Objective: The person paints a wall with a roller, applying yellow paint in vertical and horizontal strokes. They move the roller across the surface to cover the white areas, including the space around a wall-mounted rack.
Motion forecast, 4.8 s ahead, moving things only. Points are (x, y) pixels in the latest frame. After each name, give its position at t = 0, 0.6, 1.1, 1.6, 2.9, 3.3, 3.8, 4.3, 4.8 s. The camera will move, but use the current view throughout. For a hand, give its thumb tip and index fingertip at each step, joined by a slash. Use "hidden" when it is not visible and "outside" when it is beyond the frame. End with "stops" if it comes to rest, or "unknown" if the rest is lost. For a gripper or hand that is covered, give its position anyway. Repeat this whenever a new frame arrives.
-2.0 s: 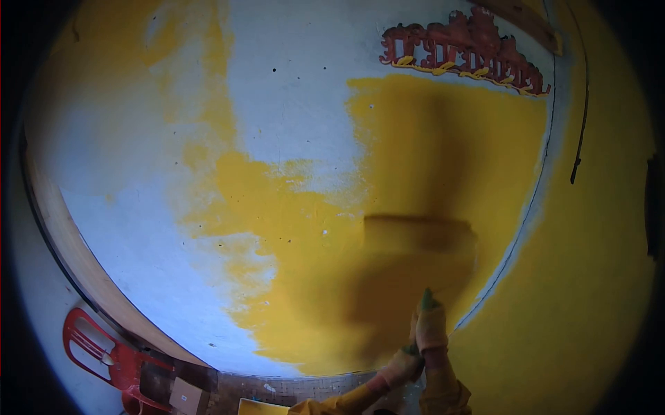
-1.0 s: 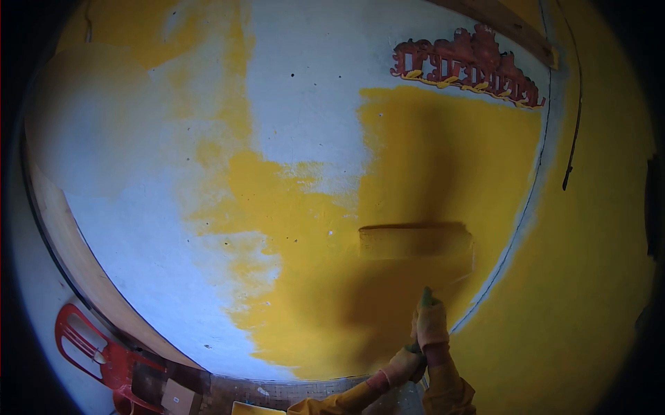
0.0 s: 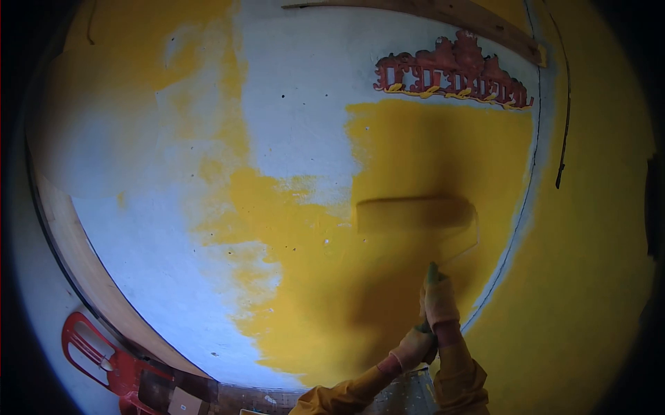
yellow paint roller: (416, 215) (409, 206) (404, 215) (402, 225) (386, 239) (385, 249) (385, 256) (392, 239) (384, 230)
left hand: (438, 328)/(436, 341) (429, 332)/(429, 340) (445, 328)/(449, 333) (443, 326)/(447, 333) (398, 354)/(397, 367) (397, 361)/(397, 372) (388, 364)/(389, 372) (397, 363)/(399, 370) (390, 358)/(389, 363)
right hand: (419, 285)/(426, 276) (422, 272)/(418, 294) (429, 287)/(430, 267) (422, 298)/(429, 270) (394, 300)/(387, 324) (393, 306)/(387, 330) (391, 307)/(383, 331) (400, 300)/(393, 323) (388, 292)/(383, 318)

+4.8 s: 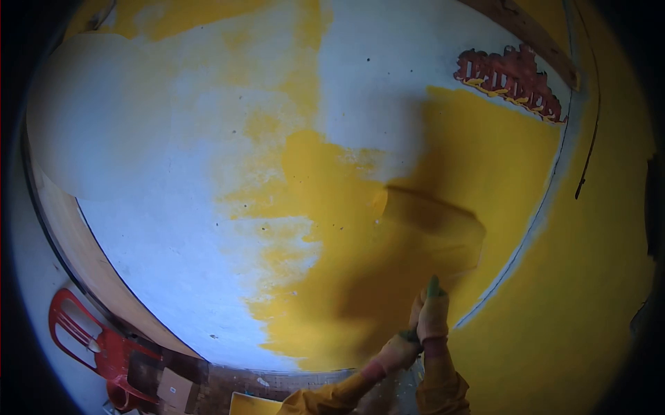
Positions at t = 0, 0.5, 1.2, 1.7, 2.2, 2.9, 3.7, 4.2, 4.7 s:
yellow paint roller: (432, 216) (397, 172) (323, 249) (304, 221) (301, 200) (312, 248) (333, 235) (343, 211) (352, 260)
left hand: (427, 343)/(423, 349) (404, 310)/(403, 319) (384, 353)/(383, 353) (366, 338)/(364, 343) (356, 327)/(347, 327) (351, 356)/(345, 363) (368, 355)/(364, 353) (381, 343)/(365, 335) (386, 344)/(385, 345)
right hand: (437, 277)/(430, 304) (396, 256)/(387, 274) (350, 313)/(353, 314) (333, 288)/(331, 303) (324, 277)/(327, 286) (326, 301)/(323, 320) (371, 353)/(373, 341) (367, 358)/(364, 346) (374, 371)/(374, 356)

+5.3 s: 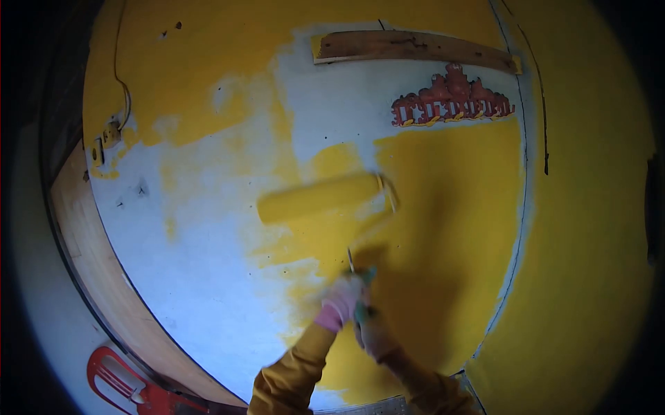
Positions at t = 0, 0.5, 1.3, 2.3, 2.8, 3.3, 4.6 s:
yellow paint roller: (322, 198) (326, 150) (358, 246) (451, 163) (336, 214) (333, 215) (342, 245)
left hand: (373, 281)/(370, 283) (373, 238)/(369, 251) (393, 309)/(395, 313) (470, 292)/(472, 300) (364, 276)/(390, 290) (363, 266)/(376, 286) (372, 287)/(384, 304)
right hand: (358, 317)/(355, 317) (359, 269)/(356, 285) (382, 331)/(381, 346) (431, 342)/(439, 357) (390, 336)/(393, 332) (383, 317)/(385, 319) (396, 334)/(397, 337)

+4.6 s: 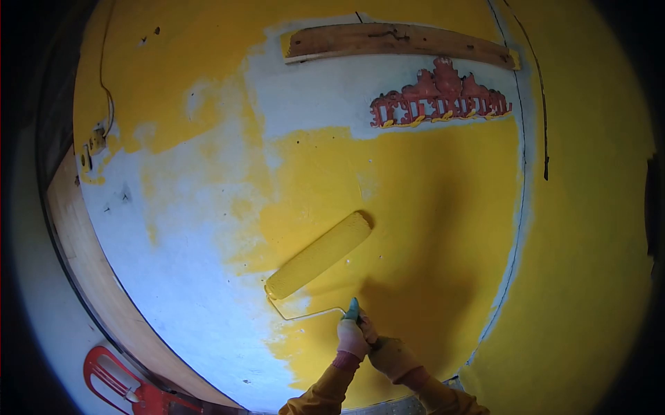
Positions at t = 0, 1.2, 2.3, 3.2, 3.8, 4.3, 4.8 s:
yellow paint roller: (319, 255) (420, 187) (409, 197) (399, 266) (398, 241) (396, 239) (390, 284)
left hand: (349, 300)/(361, 318) (444, 259)/(434, 270) (440, 262)/(437, 255) (435, 309)/(431, 315) (435, 297)/(434, 309) (436, 289)/(440, 303) (422, 341)/(417, 344)
right hand: (374, 348)/(376, 352) (412, 311)/(409, 318) (413, 313)/(413, 319) (411, 344)/(414, 343) (418, 352)/(421, 348) (426, 347)/(432, 351) (401, 339)/(403, 344)

